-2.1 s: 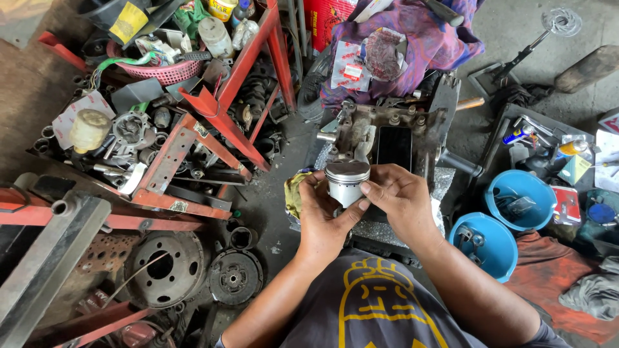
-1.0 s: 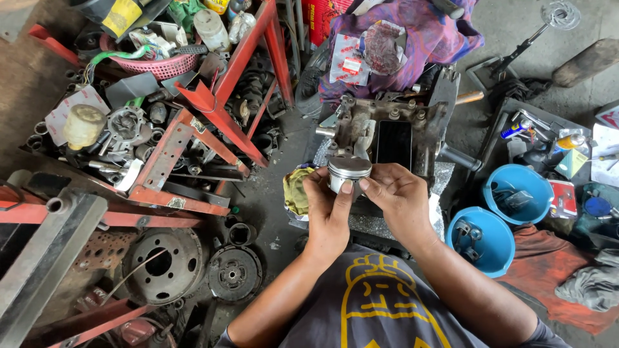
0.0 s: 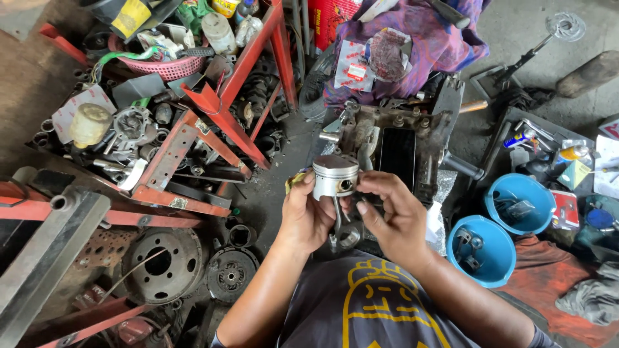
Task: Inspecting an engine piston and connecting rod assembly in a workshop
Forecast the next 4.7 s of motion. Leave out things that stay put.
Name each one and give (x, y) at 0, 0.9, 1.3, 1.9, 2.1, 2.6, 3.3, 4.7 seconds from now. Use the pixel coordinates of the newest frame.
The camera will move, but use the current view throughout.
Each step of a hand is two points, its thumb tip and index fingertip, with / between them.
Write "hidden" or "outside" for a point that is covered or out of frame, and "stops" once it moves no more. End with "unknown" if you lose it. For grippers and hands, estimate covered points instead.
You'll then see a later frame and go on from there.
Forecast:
silver piston with connecting rod: (335, 181) (333, 184) (329, 188) (316, 205) (318, 206) (314, 215) (327, 245) (322, 206)
left hand: (315, 174)/(330, 171) (314, 178)/(330, 173) (301, 177)/(338, 174) (293, 196)/(337, 193) (296, 198)/(336, 194) (297, 197)/(337, 200) (301, 231)/(349, 225) (318, 212)/(307, 195)
right hand: (359, 203)/(362, 182) (356, 210)/(358, 188) (349, 224)/(350, 197) (340, 253)/(334, 227) (342, 256)/(336, 229) (339, 265)/(330, 243) (381, 233)/(375, 225) (331, 212)/(327, 197)

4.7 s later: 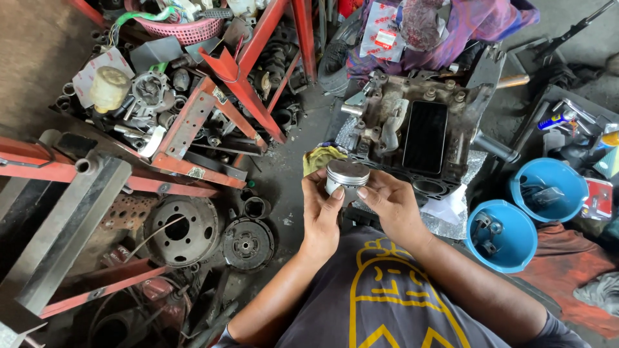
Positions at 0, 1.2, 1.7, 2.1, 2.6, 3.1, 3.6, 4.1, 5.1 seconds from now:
silver piston with connecting rod: (346, 182) (348, 184) (338, 186) (316, 189) (303, 205) (301, 222) (312, 230) (313, 233) (324, 241)
left hand: (343, 188)/(331, 170) (347, 192)/(334, 173) (324, 190)/(326, 179) (300, 194)/(301, 181) (277, 205)/(317, 185) (273, 222)/(321, 198) (283, 222)/(331, 200) (284, 223)/(332, 202) (296, 228)/(338, 208)
right hand: (356, 188)/(351, 173) (362, 193)/(359, 181) (373, 193)/(363, 185) (347, 273)/(352, 272) (352, 293)/(365, 292) (368, 214)/(362, 205) (351, 221)/(340, 214) (347, 227)/(342, 218) (354, 247)/(351, 226)

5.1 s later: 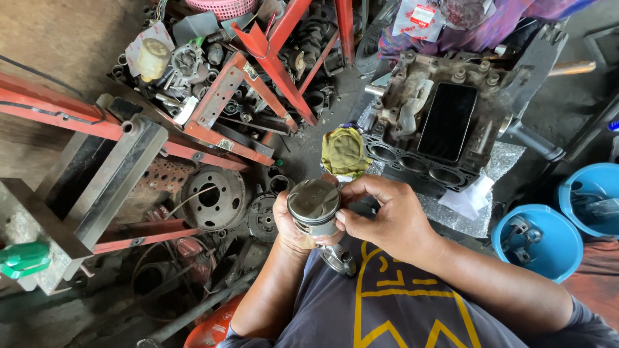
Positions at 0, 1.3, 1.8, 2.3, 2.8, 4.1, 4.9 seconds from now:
left hand: (293, 196)/(337, 182) (297, 201)/(345, 185) (299, 197)/(351, 181) (297, 191)/(349, 176) (297, 194)/(347, 180) stops
right hand: (339, 217)/(338, 197) (349, 217)/(345, 199) (357, 209)/(352, 192) (357, 199)/(350, 186) (353, 206)/(348, 190) (357, 205)/(353, 193) (352, 211)/(354, 194)

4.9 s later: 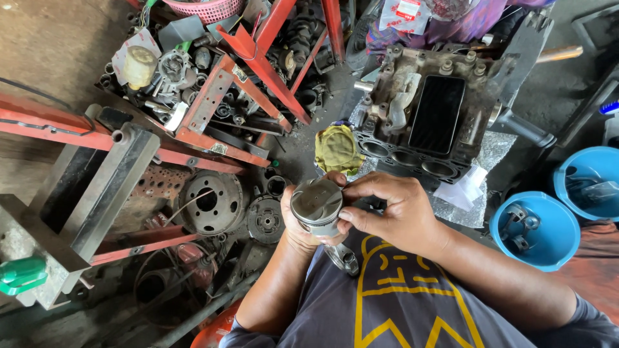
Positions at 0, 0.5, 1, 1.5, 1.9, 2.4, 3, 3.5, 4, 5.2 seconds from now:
silver piston with connecting rod: (318, 208) (317, 209) (312, 218) (318, 215) (319, 215) (321, 214) (320, 216) (322, 214) (321, 214) (343, 200)
left hand: (295, 193)/(341, 182) (293, 192)/(339, 184) (290, 197)/(340, 196) (292, 199)/(344, 192) (294, 199)/(346, 194) (298, 196)/(349, 191) (300, 195)/(348, 193) (298, 196)/(348, 193) (298, 198)/(347, 193) (308, 194)/(343, 181)
right hand: (344, 212)/(345, 195) (344, 207)/(344, 195) (343, 220)/(339, 208) (345, 218)/(348, 204) (349, 212)/(348, 203) (351, 213)/(350, 202) (354, 211)/(349, 203) (348, 216)/(350, 204) (352, 212)/(350, 201) (371, 197)/(376, 181)

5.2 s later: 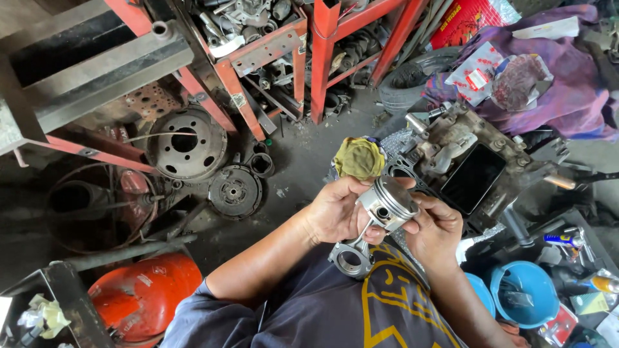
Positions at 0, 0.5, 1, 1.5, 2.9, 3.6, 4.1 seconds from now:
silver piston with connecting rod: (385, 207) (385, 208) (385, 209) (379, 209) (402, 195) stops
left hand: (369, 186)/(410, 190) (370, 188)/(418, 182) (371, 185)/(417, 183) (362, 180)/(414, 189) (379, 185)/(410, 160) (393, 204)/(400, 157) (395, 203)/(398, 154)
right hand: (405, 217)/(411, 204) (402, 222)/(410, 205) (406, 222)/(412, 204) (402, 219)/(407, 204) (415, 221)/(409, 190) (420, 209)/(413, 186) (422, 207)/(411, 184)

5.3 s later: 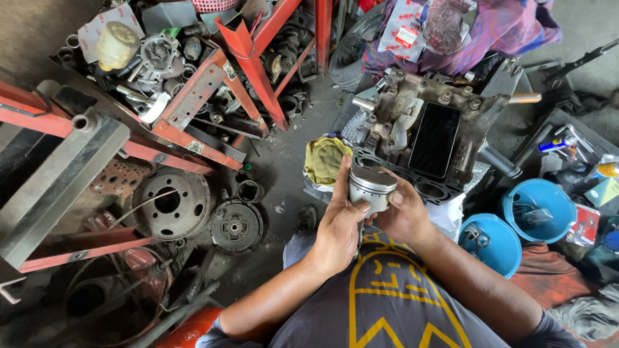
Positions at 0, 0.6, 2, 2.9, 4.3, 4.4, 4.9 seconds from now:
silver piston with connecting rod: (370, 191) (371, 187) (356, 192) (347, 194) (382, 287) (367, 292) outside
left hand: (366, 206)/(349, 159) (366, 202)/(349, 153) (333, 199)/(358, 154) (337, 223)/(359, 151) (394, 321)/(378, 239) (375, 337)/(362, 254) outside/(300, 346)
right hand: (391, 198)/(372, 184) (391, 197)/(370, 178) (363, 208)/(359, 177) (355, 221)/(364, 177) (378, 333)/(395, 335) (363, 331)/(383, 332) (320, 347)/(331, 304)

